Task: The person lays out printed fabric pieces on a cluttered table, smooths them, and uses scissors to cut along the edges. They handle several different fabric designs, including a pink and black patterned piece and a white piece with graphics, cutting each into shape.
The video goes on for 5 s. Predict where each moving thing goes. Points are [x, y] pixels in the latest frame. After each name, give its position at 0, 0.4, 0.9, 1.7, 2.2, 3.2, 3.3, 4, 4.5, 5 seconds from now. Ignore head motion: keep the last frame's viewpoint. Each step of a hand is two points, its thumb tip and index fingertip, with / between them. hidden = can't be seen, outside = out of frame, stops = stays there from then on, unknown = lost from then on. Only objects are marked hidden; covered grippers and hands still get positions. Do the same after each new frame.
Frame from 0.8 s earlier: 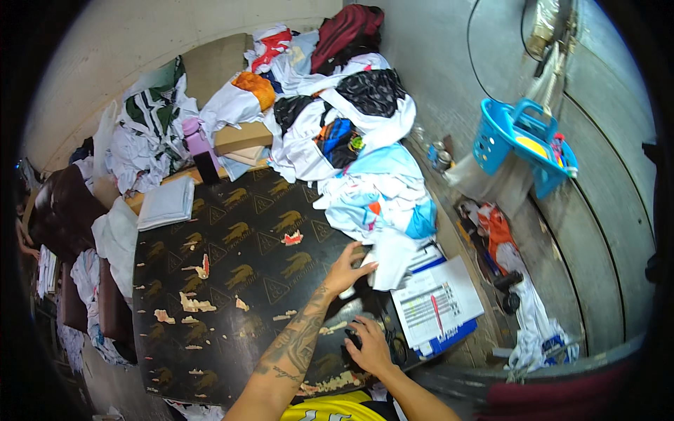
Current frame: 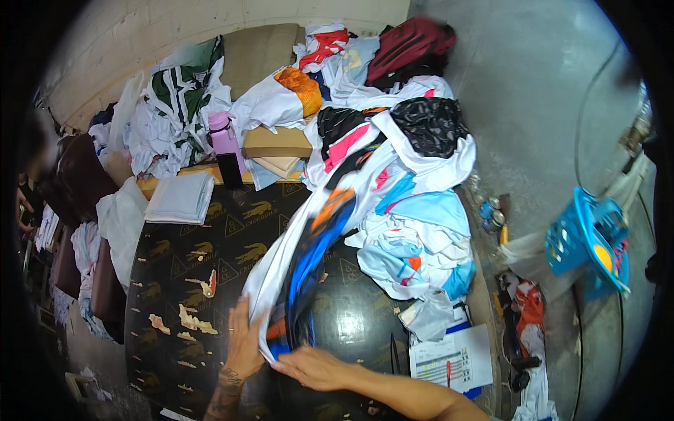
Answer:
black and white printed fabric with blue and orange stripes: [311, 247] outside [100, 332] [166, 352] [221, 327] [226, 382] [225, 379] [217, 347] [216, 335] [226, 332]
large dark-handled scissors: [395, 356] [395, 356] [395, 356] [395, 356] [390, 382] outside outside [323, 401] [298, 375] [271, 358]
left hand: [268, 347]/[268, 319] [126, 385]/[127, 375] unknown
right hand: [277, 352]/[289, 356] outside [238, 194]/[204, 142] outside/[298, 405] [316, 327]/[328, 296] outside outside outside [248, 398]/[277, 398] [202, 359]/[230, 364]

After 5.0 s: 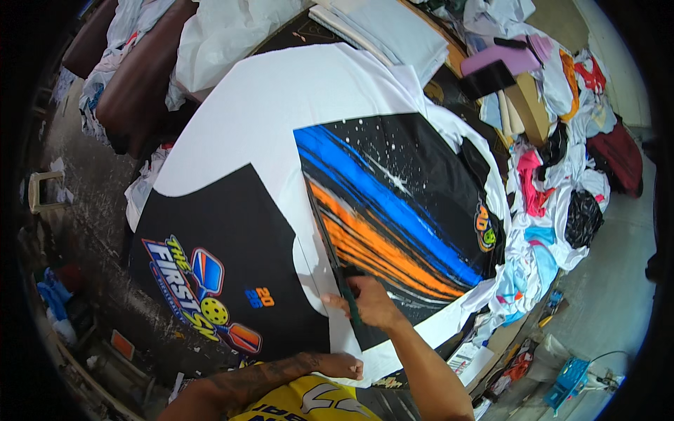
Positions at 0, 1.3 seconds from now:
black and white printed fabric with blue and orange stripes: [311, 221] [388, 286]
large dark-handled scissors: [339, 272] [430, 380]
left hand: [361, 380]/[355, 377] [331, 338]/[335, 330]
right hand: [316, 295]/[340, 302] [411, 369]/[424, 366]

